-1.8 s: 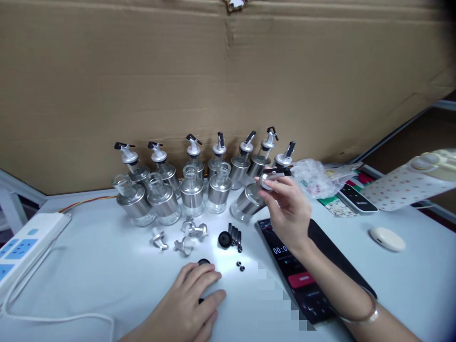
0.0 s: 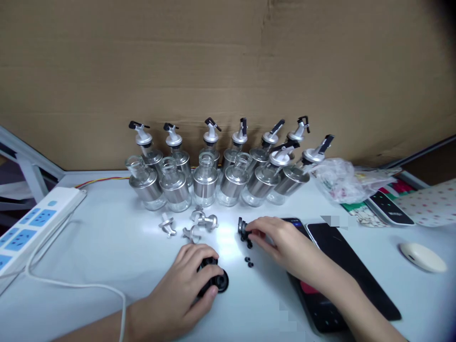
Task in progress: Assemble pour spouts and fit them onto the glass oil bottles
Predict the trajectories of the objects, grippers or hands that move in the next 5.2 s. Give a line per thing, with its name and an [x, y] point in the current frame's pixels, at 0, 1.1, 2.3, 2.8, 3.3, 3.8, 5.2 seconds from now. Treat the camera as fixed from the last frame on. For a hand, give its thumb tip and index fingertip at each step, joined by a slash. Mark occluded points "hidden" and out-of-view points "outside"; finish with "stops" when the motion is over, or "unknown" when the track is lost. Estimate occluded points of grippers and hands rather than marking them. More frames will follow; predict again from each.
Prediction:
silver pour spout body: [191, 234] [191, 234] [191, 234] [191, 234] [196, 237] [202, 241] [218, 269]
left hand: [208, 283]/[223, 280] [208, 282]/[223, 282] [193, 274]/[213, 271] [194, 255]/[205, 247] [200, 263]/[212, 259] [197, 266]/[215, 258] [213, 286]/[217, 270]
right hand: [253, 235]/[245, 236] [261, 245]/[239, 252] [258, 240]/[239, 248] [256, 237]/[241, 247] [255, 238]/[241, 247] [255, 241]/[238, 251] [222, 282]/[219, 283]

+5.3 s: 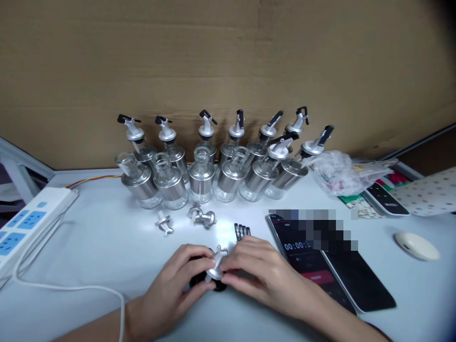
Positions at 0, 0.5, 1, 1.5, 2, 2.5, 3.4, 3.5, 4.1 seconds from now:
right hand: [221, 277]/[219, 278] [242, 249]/[241, 251] [238, 255]/[240, 253] [240, 253]/[242, 254] [242, 239]/[241, 246] [236, 252]/[233, 251] [230, 265]/[232, 262] [230, 266]/[232, 262] [240, 254]/[227, 247]

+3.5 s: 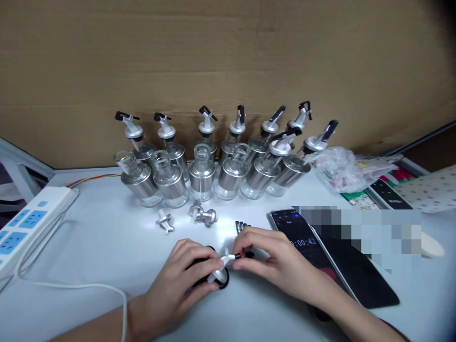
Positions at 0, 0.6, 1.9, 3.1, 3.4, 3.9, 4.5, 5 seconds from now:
silver pour spout body: [221, 267] [220, 264] [220, 267] [233, 239] [222, 247] [225, 260] [227, 291] [227, 302]
black rubber stopper: hidden hidden hidden [207, 250] [208, 256] [214, 271] [210, 303] [211, 317]
small black nozzle cap: [237, 256] [236, 255] [237, 263] [239, 248] [240, 244] [245, 254] [247, 286] [246, 293]
left hand: [214, 282]/[224, 265] [213, 280]/[223, 263] [212, 277]/[222, 262] [196, 259]/[211, 258] [187, 263]/[203, 263] [198, 272]/[210, 243] [206, 318]/[226, 279] outside/[231, 296]
right hand: [231, 265]/[234, 261] [242, 253]/[229, 246] [238, 259]/[224, 258] [241, 235]/[238, 235] [235, 246]/[227, 240] [241, 267]/[230, 251] [252, 316]/[236, 276] [255, 336]/[235, 283]

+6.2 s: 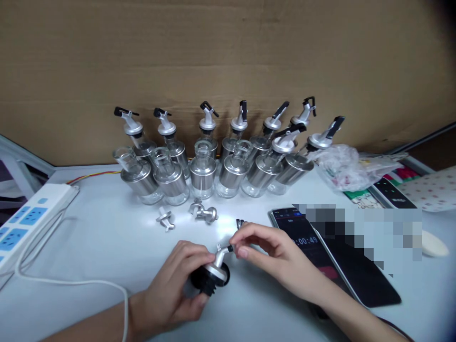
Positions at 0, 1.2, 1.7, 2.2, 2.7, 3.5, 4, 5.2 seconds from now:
silver pour spout body: [218, 265] [211, 262] [210, 251] [207, 258] [216, 247] [200, 250] [203, 250] [208, 262]
black rubber stopper: [209, 283] [224, 253] [225, 245] [222, 254] [229, 255] [209, 266] [209, 268] [212, 281]
small black nozzle cap: [230, 249] [194, 282] [197, 267] [200, 254] [202, 242] hidden hidden hidden
left hand: [207, 298]/[219, 260] [198, 267]/[207, 251] [206, 276]/[206, 258] [194, 260]/[192, 281] [194, 256]/[198, 243] [201, 269]/[196, 259] [201, 272]/[198, 257] [204, 291]/[204, 281]
right hand: [234, 250]/[230, 249] [224, 253]/[220, 243] [226, 251]/[224, 240] [224, 262]/[214, 254] [227, 257]/[226, 248] [222, 267]/[211, 254] [220, 270]/[206, 249] [223, 288]/[206, 273]

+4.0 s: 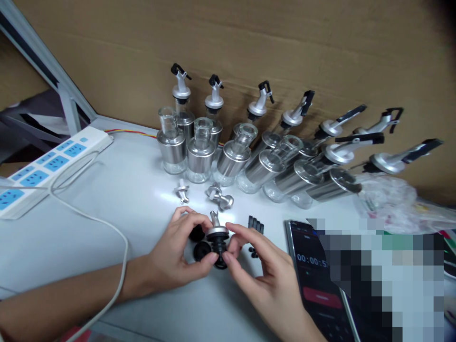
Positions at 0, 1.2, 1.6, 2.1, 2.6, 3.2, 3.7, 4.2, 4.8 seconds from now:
silver pour spout body: [217, 228] [217, 241] [216, 241] [216, 245] [217, 240] [223, 231] [218, 232] [215, 236] [213, 230]
black rubber stopper: [219, 246] [217, 259] [217, 258] [216, 261] [217, 257] [220, 249] [217, 249] [205, 248] [198, 232]
black spout lever: [250, 222] [250, 222] [250, 222] [250, 222] [250, 222] [250, 222] [250, 222] [251, 223] [230, 237]
left hand: [208, 247]/[211, 232] [206, 264]/[208, 256] [206, 263]/[205, 257] [206, 264]/[204, 262] [207, 260]/[209, 257] [215, 255]/[222, 236] [220, 261]/[219, 237] [205, 248]/[214, 235] [196, 237]/[216, 224]
right hand: [229, 252]/[223, 227] [227, 268]/[216, 249] [226, 267]/[216, 253] [225, 265]/[215, 256] [225, 263]/[220, 252] [223, 250]/[229, 248] [227, 255]/[222, 242] [252, 228]/[251, 231] [237, 252]/[232, 260]

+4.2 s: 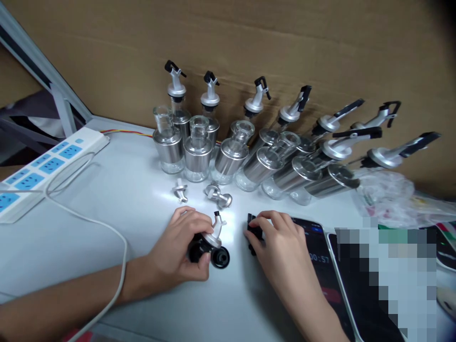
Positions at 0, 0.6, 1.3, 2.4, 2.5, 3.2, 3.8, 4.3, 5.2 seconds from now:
silver pour spout body: [213, 235] [211, 229] [212, 234] [216, 242] [216, 242] [218, 244] [215, 250] [212, 256] [211, 259]
black rubber stopper: [204, 247] [196, 231] [197, 239] [202, 246] [202, 246] [203, 247] [200, 254] [197, 260] [195, 263]
small black nozzle cap: [217, 214] [223, 214] [224, 219] [230, 229] [230, 229] [231, 229] [228, 231] [227, 238] [227, 242]
black spout lever: [249, 221] [228, 236] [233, 233] [235, 235] [235, 235] [235, 236] [234, 240] [230, 250] [231, 257]
left hand: [204, 247]/[212, 234] [195, 236]/[214, 224] [195, 242]/[220, 226] [198, 244]/[223, 237] [199, 245]/[224, 237] [207, 251]/[223, 238] [207, 260]/[222, 242] [207, 266]/[218, 252] [203, 267]/[218, 253]
right hand: [251, 226]/[250, 229] [235, 250]/[231, 259] [251, 240]/[241, 242] [239, 239]/[232, 232] [240, 239]/[231, 231] [232, 244]/[226, 226] [228, 255]/[230, 228] [223, 263]/[222, 231] [226, 263]/[222, 239]

